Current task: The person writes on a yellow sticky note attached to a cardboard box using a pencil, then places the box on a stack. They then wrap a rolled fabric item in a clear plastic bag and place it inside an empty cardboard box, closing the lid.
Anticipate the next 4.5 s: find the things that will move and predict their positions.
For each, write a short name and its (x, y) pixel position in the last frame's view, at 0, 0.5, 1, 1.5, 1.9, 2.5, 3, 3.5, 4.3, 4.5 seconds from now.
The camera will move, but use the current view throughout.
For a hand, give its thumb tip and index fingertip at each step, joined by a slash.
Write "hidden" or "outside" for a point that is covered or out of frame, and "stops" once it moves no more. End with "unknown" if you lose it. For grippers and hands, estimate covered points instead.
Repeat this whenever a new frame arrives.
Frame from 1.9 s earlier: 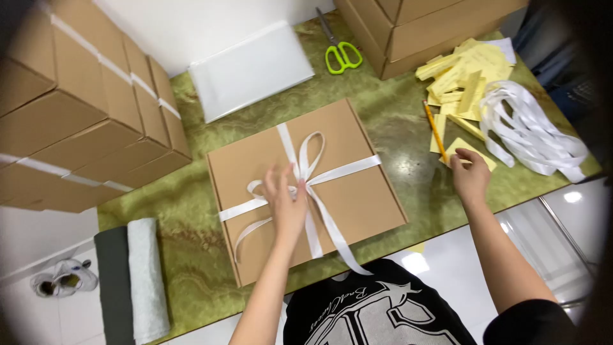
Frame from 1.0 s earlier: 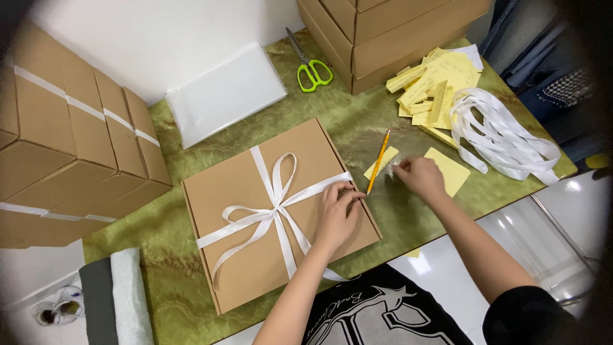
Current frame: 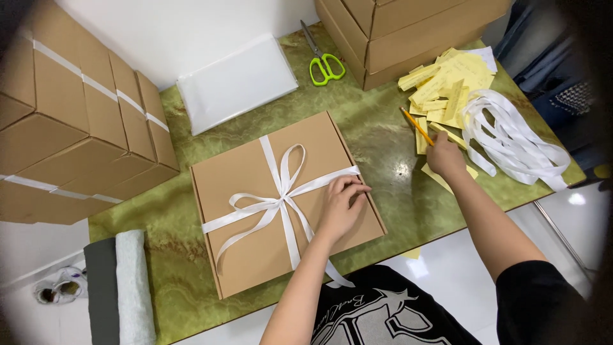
orange pencil: (419, 127) (417, 126) (447, 139) (460, 152) (467, 157) (454, 159) (423, 155) (406, 162) (386, 151) (397, 154)
yellow sticky note pad: (447, 173) (447, 173) (446, 166) (450, 169) (450, 172) (422, 178) (354, 203) (343, 195) (375, 215) (394, 207)
left hand: (364, 196)/(368, 192) (364, 197)/(368, 192) (364, 197)/(369, 192) (364, 198)/(369, 193) (361, 196)/(368, 193) (383, 190)/(376, 169) (331, 176)/(334, 168) (300, 178)/(304, 170) (360, 206)/(364, 202) (366, 201)/(369, 198)
right hand: (428, 147)/(437, 142) (424, 145)/(428, 138) (441, 159)/(458, 149) (450, 176)/(475, 165) (452, 180)/(475, 188) (430, 191)/(443, 183) (403, 187)/(389, 185) (383, 205)/(379, 201) (372, 194)/(376, 198) (389, 190)/(388, 190)

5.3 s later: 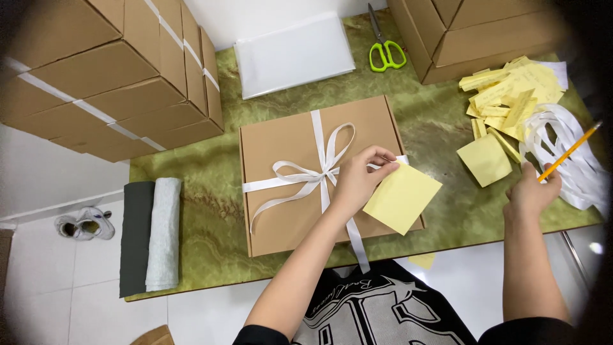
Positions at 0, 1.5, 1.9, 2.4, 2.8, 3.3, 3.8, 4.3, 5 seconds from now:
orange pencil: (569, 152) (421, 186) (407, 187) (398, 189) (394, 185) (393, 186) (398, 191) (395, 186) (401, 186)
single yellow sticky note: (402, 197) (364, 194) stops
left hand: (396, 165)/(393, 164) (349, 203)/(324, 174) (351, 207)/(324, 173) (349, 207)/(322, 173) stops
right hand: (527, 166)/(542, 168) (390, 183)/(379, 190) (358, 192)/(361, 189) (352, 192)/(356, 192) (353, 190)/(355, 192) (352, 189)/(353, 191) (352, 194)/(352, 188) (351, 194)/(352, 190) (356, 193)/(355, 191)

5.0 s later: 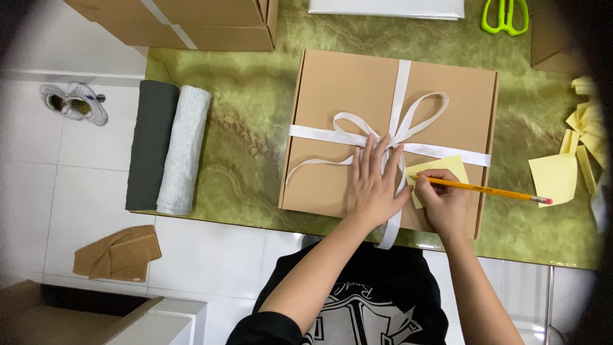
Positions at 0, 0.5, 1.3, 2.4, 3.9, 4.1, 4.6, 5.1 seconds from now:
orange pencil: (482, 189) (480, 192) (476, 194) (478, 196) (487, 192) (499, 199) (491, 196) (498, 194)
left hand: (408, 189)/(399, 145) (409, 192)/(402, 150) (409, 193)/(403, 151) (410, 191)/(403, 152) (415, 195)/(407, 167) stops
right hand: (421, 178)/(421, 175) (425, 177)/(423, 176) (420, 184)/(419, 178) (420, 182)/(418, 178) (431, 181)/(427, 178) (440, 179)/(438, 171) (434, 181)/(431, 176) (440, 180)/(436, 177)

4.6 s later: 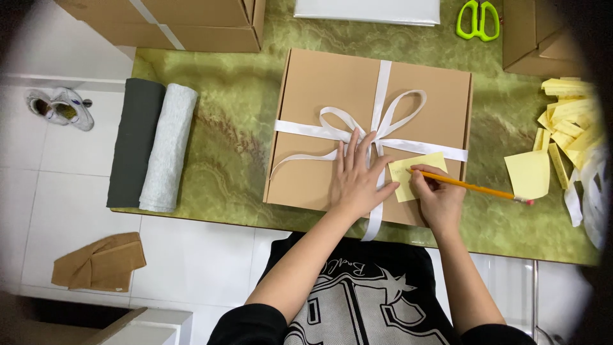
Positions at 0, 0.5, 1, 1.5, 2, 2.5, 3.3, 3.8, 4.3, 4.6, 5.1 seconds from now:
orange pencil: (469, 186) (475, 185) (475, 184) (476, 185) (478, 187) (481, 186) (478, 191) (480, 191) stops
right hand: (416, 173)/(413, 169) (421, 173)/(418, 170) (420, 175)/(417, 172) (424, 173)/(420, 170) (425, 173)/(422, 169) (428, 172)/(425, 168) (427, 170)/(425, 166) (430, 170)/(428, 166) (434, 170)/(431, 165) stops

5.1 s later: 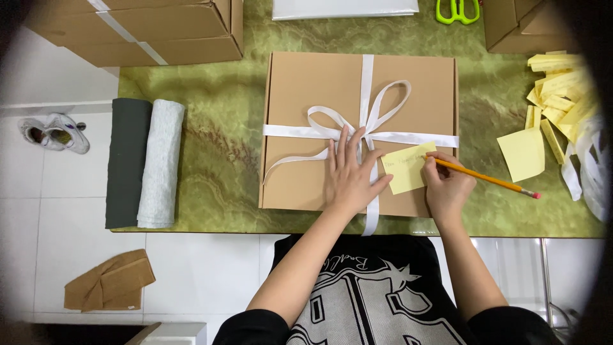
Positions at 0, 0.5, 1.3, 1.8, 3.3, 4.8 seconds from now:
orange pencil: (481, 176) (501, 178) (481, 173) (483, 173) (450, 178) (456, 185)
right hand: (432, 159)/(429, 156) (445, 157)/(442, 152) (431, 157)/(428, 153) (434, 154)/(431, 151) (397, 169)/(393, 166) (405, 165)/(406, 158)

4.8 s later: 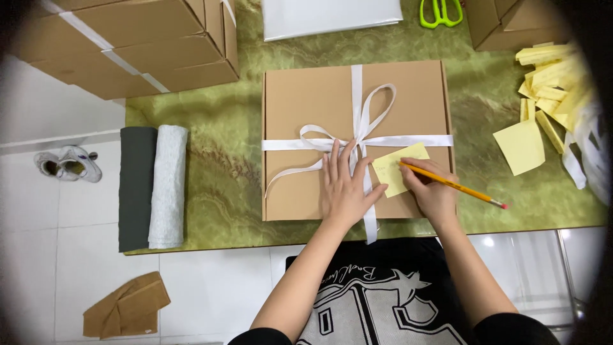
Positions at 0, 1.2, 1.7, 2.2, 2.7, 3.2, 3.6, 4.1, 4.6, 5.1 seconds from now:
orange pencil: (452, 184) (450, 181) (447, 181) (448, 180) (451, 181) (453, 178) (455, 178) (457, 178) (462, 178) (463, 177)

